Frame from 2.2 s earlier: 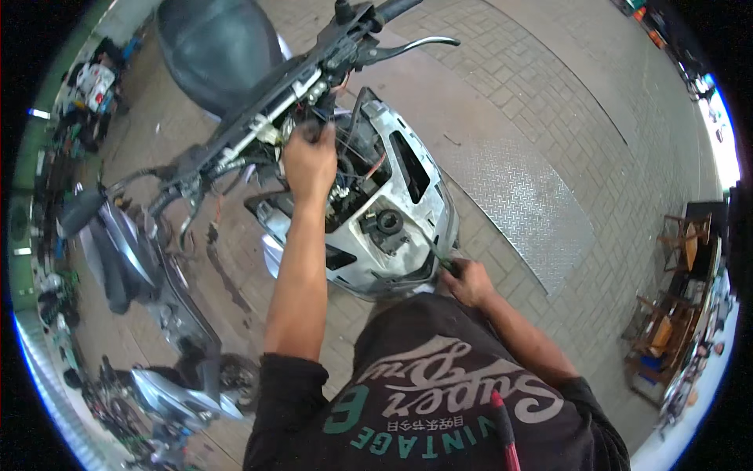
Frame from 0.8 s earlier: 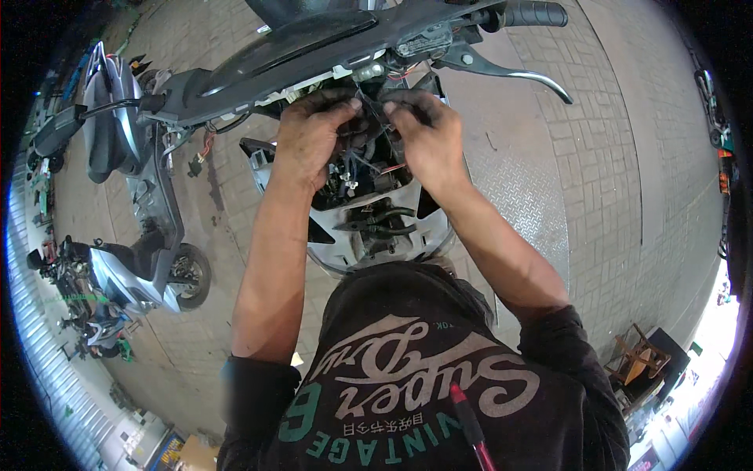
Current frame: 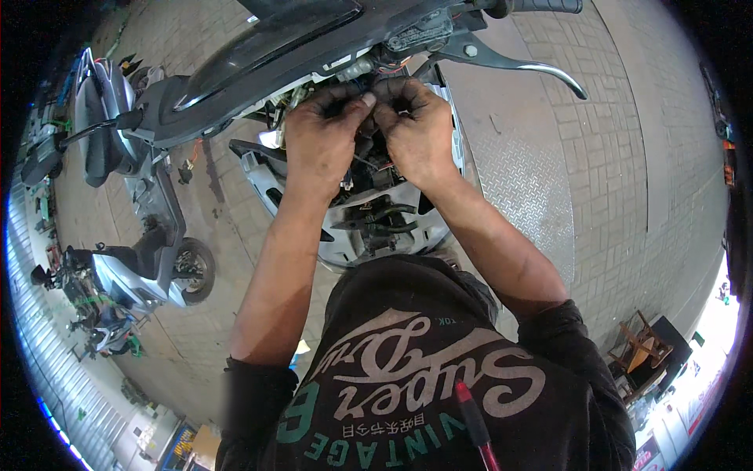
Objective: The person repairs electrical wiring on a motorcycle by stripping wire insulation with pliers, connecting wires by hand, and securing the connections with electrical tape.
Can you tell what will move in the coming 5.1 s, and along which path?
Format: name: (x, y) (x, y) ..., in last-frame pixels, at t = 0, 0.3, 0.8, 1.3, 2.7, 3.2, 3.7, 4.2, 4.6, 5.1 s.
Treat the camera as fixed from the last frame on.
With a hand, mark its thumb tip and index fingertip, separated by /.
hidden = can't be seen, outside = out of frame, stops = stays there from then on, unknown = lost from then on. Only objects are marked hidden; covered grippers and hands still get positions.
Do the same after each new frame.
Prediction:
black electrical tape roll: (378, 234) (378, 234) (378, 234) (378, 234) (378, 234) (378, 234) (378, 234) (357, 240) (379, 235) (325, 287)
dark-handled pliers: (385, 215) (385, 215) (385, 215) (385, 215) (385, 215) (385, 215) (382, 218) (417, 216) (426, 221) (365, 236)
black wire bundle: (369, 99) (362, 102) (364, 102) (367, 102) (366, 106) (360, 113) (363, 108) (336, 117) stops
left hand: (366, 99)/(363, 96) (356, 99)/(359, 92) (354, 98)/(361, 89) (361, 92)/(361, 90) (361, 98)/(364, 92) (350, 106)/(353, 109) (352, 90)/(355, 90) (372, 233)/(357, 219) (390, 243)/(378, 228) (329, 295)/(330, 288)
right hand: (378, 110)/(377, 97) (373, 105)/(371, 100) (370, 105)/(372, 104) (376, 115)/(387, 100) (379, 113)/(383, 105) (371, 126)/(382, 107) (394, 225)/(390, 208) (428, 229)/(434, 214) (442, 230)/(448, 218) (384, 243)/(384, 223)

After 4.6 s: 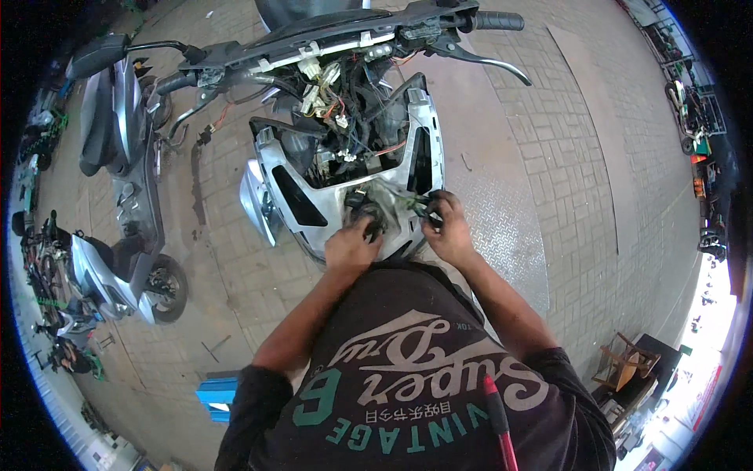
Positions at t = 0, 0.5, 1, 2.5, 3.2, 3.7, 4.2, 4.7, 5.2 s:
black electrical tape roll: (369, 225) (325, 248) (332, 248) (328, 257) (343, 240) (357, 244) (383, 166) (368, 213) (372, 211)
dark-handled pliers: (414, 206) (357, 220) hidden hidden hidden hidden hidden hidden hidden
strip of black tape: hidden hidden hidden hidden hidden hidden hidden (327, 226) (336, 166)
left hand: (379, 234)/(367, 222) (325, 262)/(324, 260) (287, 274)/(323, 257) (299, 269)/(286, 251) (303, 271)/(283, 216) (337, 266)/(338, 253) (340, 296)/(346, 285) (325, 250)/(322, 214) (336, 168)/(332, 158)
right hand: (428, 219)/(432, 208) (374, 230)/(376, 209) (355, 278)/(350, 249) (343, 290)/(340, 252) (353, 277)/(325, 205) (371, 261)/(342, 222) (366, 186)/(371, 165) (358, 218)/(359, 198) (393, 192)/(388, 187)

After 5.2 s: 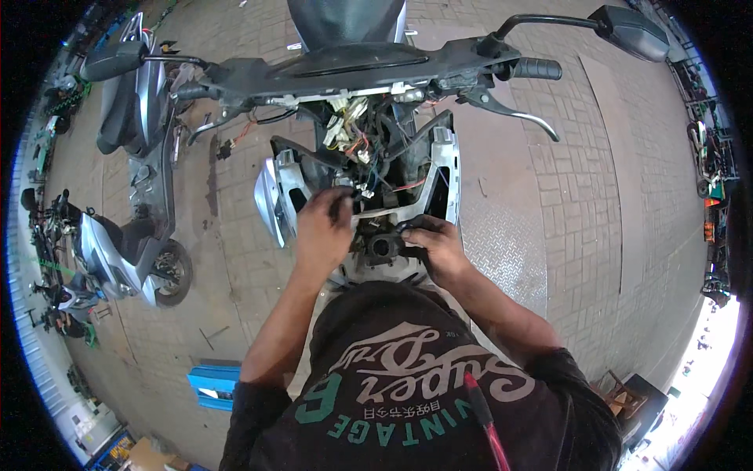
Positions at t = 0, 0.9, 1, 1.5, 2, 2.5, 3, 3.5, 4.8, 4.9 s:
black wire bundle: (379, 138) (380, 134) (378, 134) (375, 132) (370, 131) (373, 132) (376, 133) (383, 132) (407, 130) (406, 129)
strip of black tape: (352, 200) (366, 141) (366, 139) hidden hidden hidden hidden hidden hidden hidden
left hand: (351, 203)/(348, 191) (366, 142)/(358, 120) (365, 143)/(357, 125) (365, 148)/(360, 126) (362, 146)/(351, 125) (363, 146)/(363, 126) (365, 134)/(362, 129) (374, 129)/(366, 130) (391, 144)/(400, 118) (392, 144)/(400, 118)
right hand: (404, 232)/(400, 224) (391, 136)/(386, 131) (385, 132)/(379, 127) (379, 130)/(370, 121) (376, 132)/(368, 119) (376, 132)/(369, 127) (379, 135)/(372, 133) (387, 141)/(385, 133) (411, 123)/(408, 126) (411, 126)/(410, 128)

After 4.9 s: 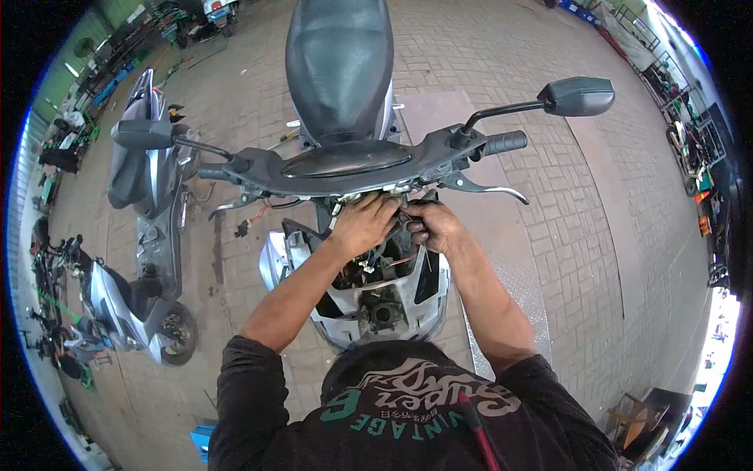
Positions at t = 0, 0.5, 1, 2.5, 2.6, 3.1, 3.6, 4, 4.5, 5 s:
left hand: (389, 222)/(395, 200) (390, 213)/(394, 202) (392, 207)/(395, 196) (392, 207)/(396, 195) (392, 206)/(395, 194) (388, 205)/(387, 192) (387, 221)/(395, 196) (389, 217)/(395, 199) (386, 214)/(393, 200) (396, 207)/(404, 195)

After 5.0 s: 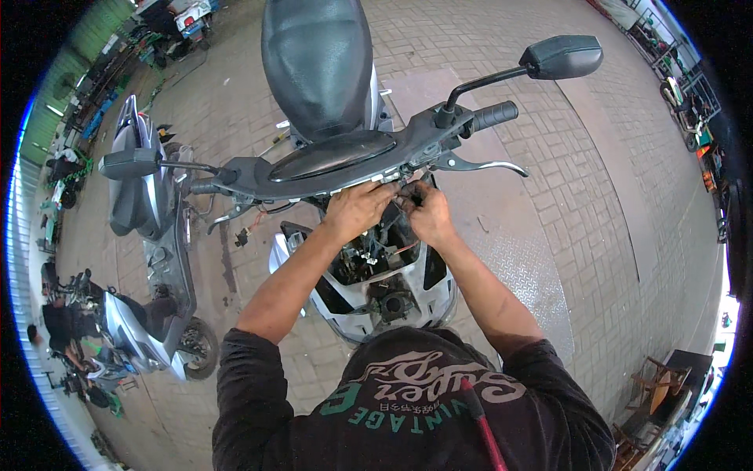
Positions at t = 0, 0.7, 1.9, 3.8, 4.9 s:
black electrical tape roll: (393, 304) (393, 304) (393, 304) (392, 300) (421, 315)
black wire bundle: (397, 199) (396, 203) (399, 202) (385, 202) (369, 217)
left hand: (390, 196)/(397, 183) (383, 204)/(389, 192) (380, 213)/(390, 194) (384, 197)/(387, 188) (379, 336)/(374, 324)
right hand: (403, 199)/(405, 192) (401, 201)/(400, 203) (408, 208)/(415, 198) (403, 315)/(394, 302) (417, 342)/(427, 319)

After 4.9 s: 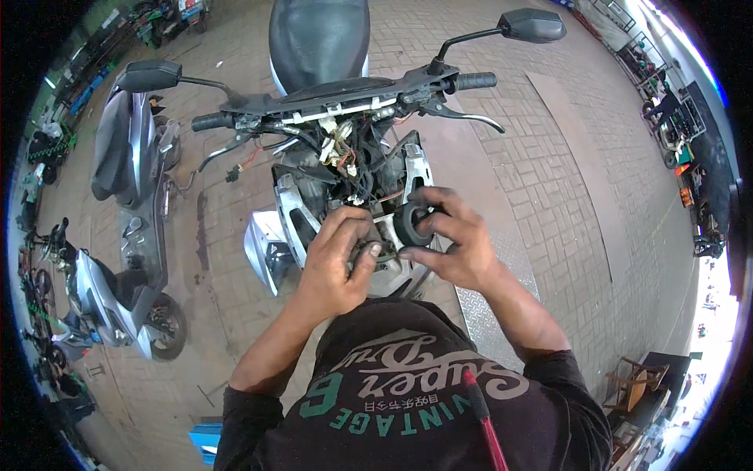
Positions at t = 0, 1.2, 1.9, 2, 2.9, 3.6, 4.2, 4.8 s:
black electrical tape roll: (414, 225) (445, 239) (371, 259) (364, 259) hidden (376, 235) stops
strip of black tape: hidden (398, 247) hidden hidden (367, 217) (416, 172) (361, 161) hidden
left hand: (372, 247)/(368, 232) (372, 253)/(378, 239) (362, 282)/(357, 276) (359, 286)/(353, 278) (353, 253)/(366, 201) (363, 160)/(369, 160) (355, 175)/(344, 155) (352, 168)/(348, 158)
right hand: (409, 259)/(420, 233) (432, 262)/(447, 236) (386, 269)/(364, 239) (373, 264)/(357, 233) (371, 212)/(361, 215) (420, 170)/(416, 170) (363, 156)/(360, 160) (364, 158)/(362, 160)

